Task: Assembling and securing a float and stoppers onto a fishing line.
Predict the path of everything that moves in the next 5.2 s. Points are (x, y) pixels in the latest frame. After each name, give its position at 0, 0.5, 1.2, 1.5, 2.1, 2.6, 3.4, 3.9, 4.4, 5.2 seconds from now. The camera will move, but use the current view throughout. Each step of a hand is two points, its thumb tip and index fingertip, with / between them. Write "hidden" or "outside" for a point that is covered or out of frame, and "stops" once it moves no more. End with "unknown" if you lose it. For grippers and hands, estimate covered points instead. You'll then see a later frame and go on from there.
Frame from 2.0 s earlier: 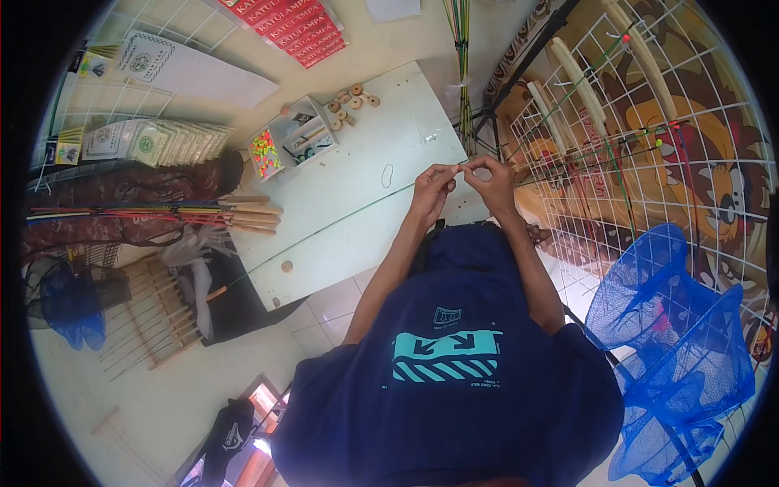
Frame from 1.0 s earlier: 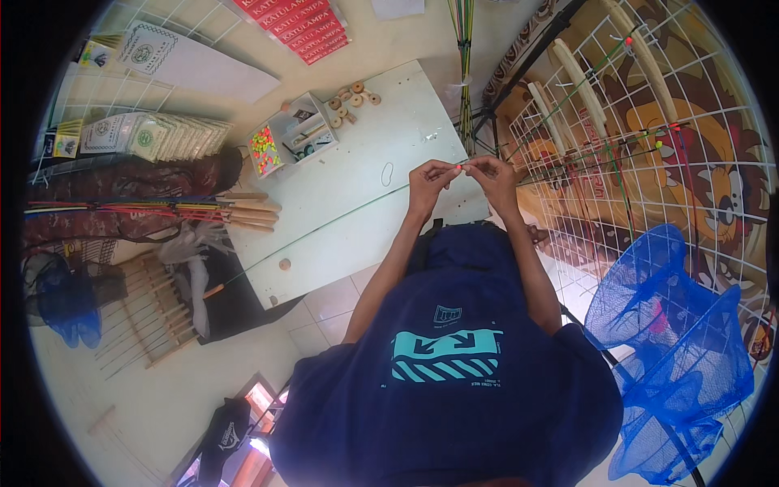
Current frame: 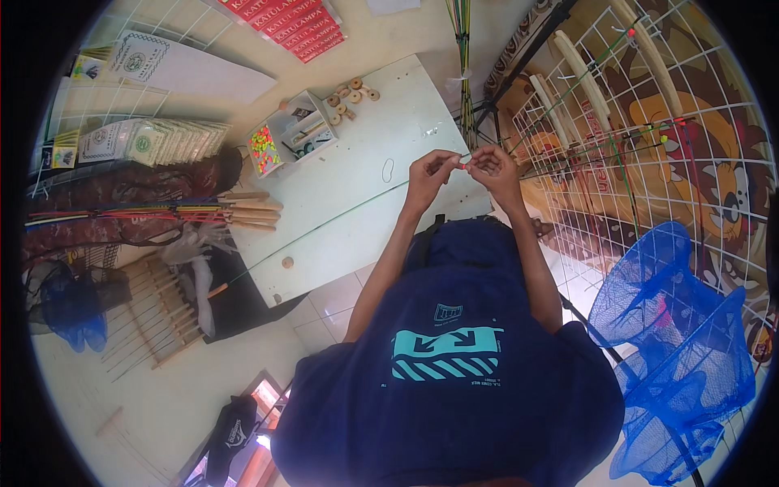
small orange fishing float: (465, 166) (465, 165) (474, 154) (477, 151) (487, 152) (493, 153) (497, 152) (500, 149) (497, 144) (502, 142)
left hand: (459, 164)/(460, 164) (457, 162)/(455, 163) (394, 126)/(401, 131) (412, 118)/(423, 122) (461, 119)/(466, 122) (498, 132)/(492, 135) (496, 123)/(492, 129) (494, 127)/(492, 130) (496, 136)/(495, 142) (500, 126)/(496, 130)
right hand: (469, 169)/(475, 157) (467, 167)/(470, 156) (483, 158)/(482, 151) (485, 157)/(483, 146) (492, 154)/(492, 146) (496, 154)/(499, 144) (502, 155)/(500, 148) (502, 153)/(501, 144) (501, 151)/(503, 143) (506, 145)/(509, 138)

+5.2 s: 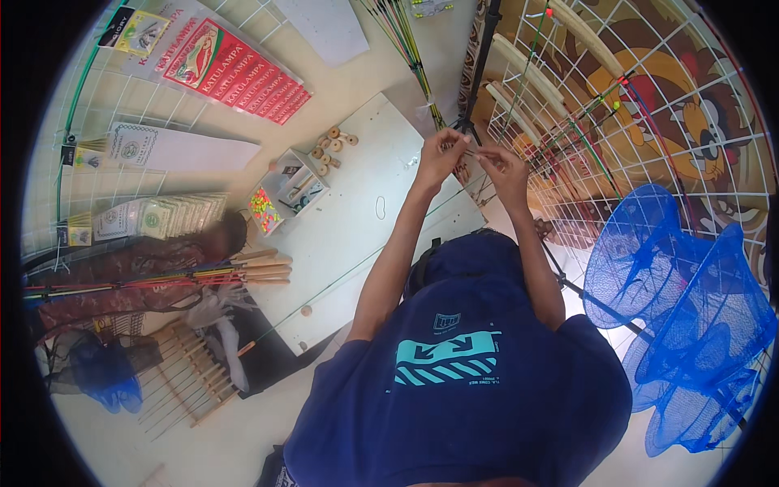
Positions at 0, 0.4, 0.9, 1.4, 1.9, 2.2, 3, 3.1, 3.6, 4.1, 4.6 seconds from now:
green fishing rod with wooden handle: (424, 217) (424, 217) (424, 217) (424, 217) (424, 217) (424, 217) (419, 219) (418, 219) (402, 216) (365, 228) (316, 267)
small orange fishing float: (476, 156) (479, 165) (485, 163) (487, 164) (489, 166) (475, 168) hidden hidden hidden hidden hidden
left hand: (470, 141)/(468, 146) (463, 127)/(462, 131) (452, 116)/(452, 121) (451, 123)/(451, 129) (450, 131)/(449, 134) (465, 149)/(463, 153) (459, 196)/(452, 187) (456, 194)/(450, 187) (447, 187)/(444, 184) (397, 203)/(393, 208) (376, 227)/(368, 235)
right hand: (480, 158)/(481, 151) (481, 161)/(479, 155) (489, 159)/(486, 159) (488, 165)/(486, 162) (488, 170)/(487, 165) (475, 168)/(476, 150) (507, 165)/(504, 158) (506, 166)/(504, 161) (484, 172)/(483, 167) (441, 190)/(440, 181) (426, 204)/(419, 195)

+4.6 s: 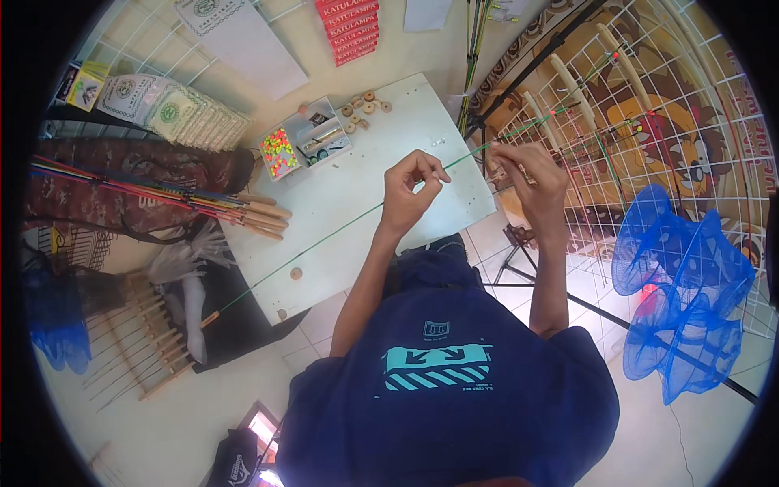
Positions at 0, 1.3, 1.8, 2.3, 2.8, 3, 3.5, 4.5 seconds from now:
green fishing rod with wooden handle: (420, 181) (397, 184) (405, 186) (401, 186) (399, 184) (398, 186) (394, 202) (402, 182)
small orange fishing float: hidden hidden (591, 120) hidden hidden hidden (573, 126) (563, 120)
left hand: (435, 178)/(428, 183) (495, 151)/(492, 130) (488, 160)/(494, 149) (487, 165)/(492, 147) (487, 164)/(492, 145) (492, 162)/(496, 148) (496, 150)/(498, 150) (488, 130)/(485, 132)
right hand: (502, 162)/(501, 151) (523, 131)/(522, 115) (524, 153)/(523, 139) (521, 156)/(517, 144) (521, 155)/(514, 141) (517, 154)/(510, 140) (516, 157)/(508, 143) (519, 154)/(517, 138)

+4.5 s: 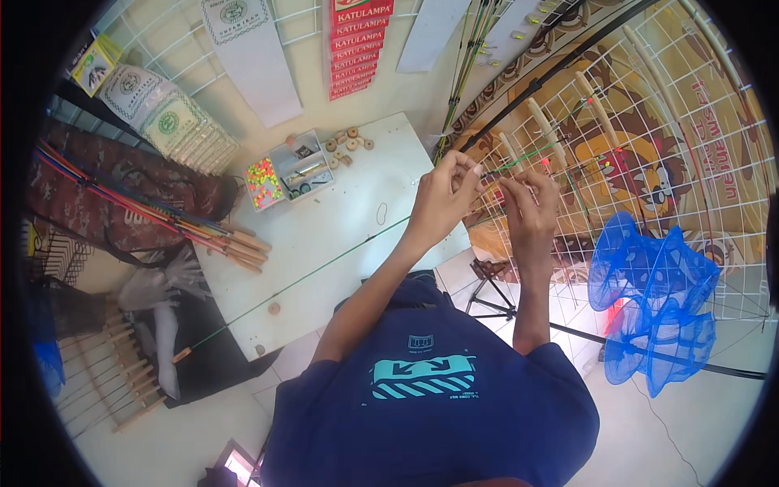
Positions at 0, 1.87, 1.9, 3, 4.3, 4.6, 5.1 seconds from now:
left hand: (478, 171)/(474, 173) (483, 192)/(482, 186) (483, 192)/(482, 186) (482, 192)/(481, 186) (483, 192)/(482, 182) (473, 175)/(471, 165) (479, 176)/(477, 177)
right hand: (505, 192)/(506, 179) (508, 176)/(512, 172) (508, 176)/(512, 172) (509, 181)/(516, 178) (499, 189)/(506, 184) stops

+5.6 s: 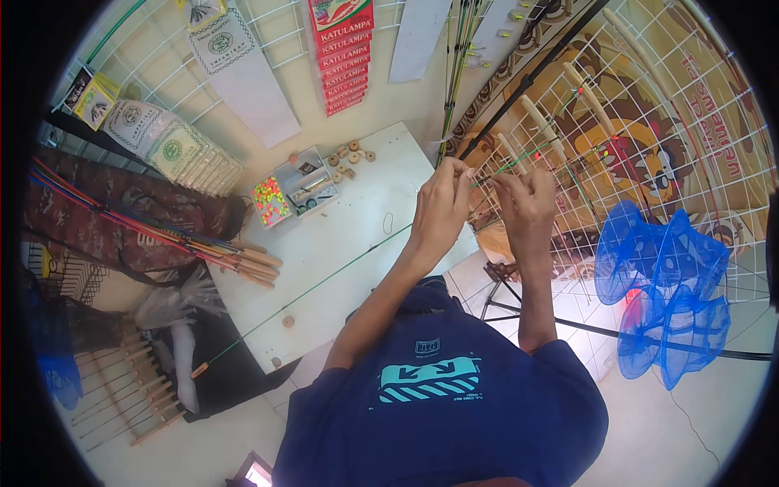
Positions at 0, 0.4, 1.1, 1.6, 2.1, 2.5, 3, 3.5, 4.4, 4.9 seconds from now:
green fishing rod with wooden handle: (410, 225) (403, 232) (387, 234) (423, 211) (421, 211) (423, 210) (428, 208) (444, 198) (428, 215) (430, 214)
small orange fishing float: (536, 159) (534, 159) (527, 146) (529, 146) (513, 142) (514, 144) (513, 142) (517, 146) (520, 146) (523, 148)
left hand: (468, 173)/(462, 176) (470, 169)/(464, 168) (470, 150)/(469, 153) (481, 164)/(480, 146) (488, 161)/(485, 158) (479, 164)/(473, 159) (481, 159)/(477, 155) (479, 164)/(478, 156) (482, 162)/(479, 156) (487, 162)/(483, 157)
right hand: (501, 187)/(504, 180) (490, 181)/(496, 172) (486, 171)/(491, 163) (487, 173)/(490, 160) (488, 169)/(488, 164) (489, 169)/(490, 165) (484, 176)/(493, 168) (490, 173)/(488, 168) (483, 177)/(492, 169) (492, 176)/(499, 172)

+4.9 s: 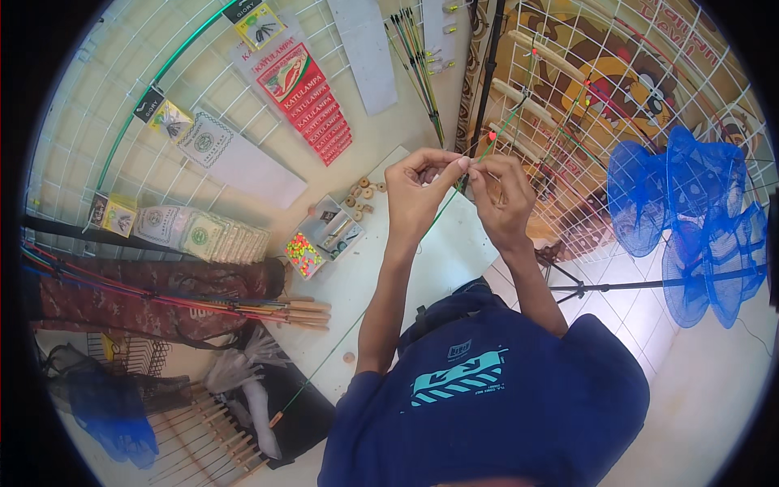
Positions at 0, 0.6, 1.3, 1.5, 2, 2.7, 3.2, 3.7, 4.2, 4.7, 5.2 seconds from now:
green fishing rod with wooden handle: (428, 228) (425, 231) (424, 241) (424, 242) (424, 242) (423, 241) (352, 237) (292, 267) (226, 244) (177, 209) (204, 161)
small orange fishing float: (492, 135) (488, 136) (490, 137) (484, 135) (490, 137) (493, 137) (443, 56) hidden hidden hidden hidden
left hand: (462, 162)/(459, 159) (457, 165)/(452, 162) (454, 162)/(449, 160) (455, 161)/(450, 159) (454, 158)/(449, 158) (456, 165)/(452, 160) (367, 252)/(355, 229) (292, 306)/(289, 295) (234, 252)/(225, 233) (161, 189)/(153, 180) (190, 159)/(191, 157)
right hand: (473, 173)/(478, 167) (480, 180)/(482, 170) (482, 194)/(491, 193) (480, 197)/(490, 197) (477, 200)/(484, 201) (482, 173)/(478, 166) (430, 91)/(426, 94) (369, 10)/(362, 7) (279, 246)/(262, 219) (256, 281)/(254, 279) (276, 221)/(271, 216)

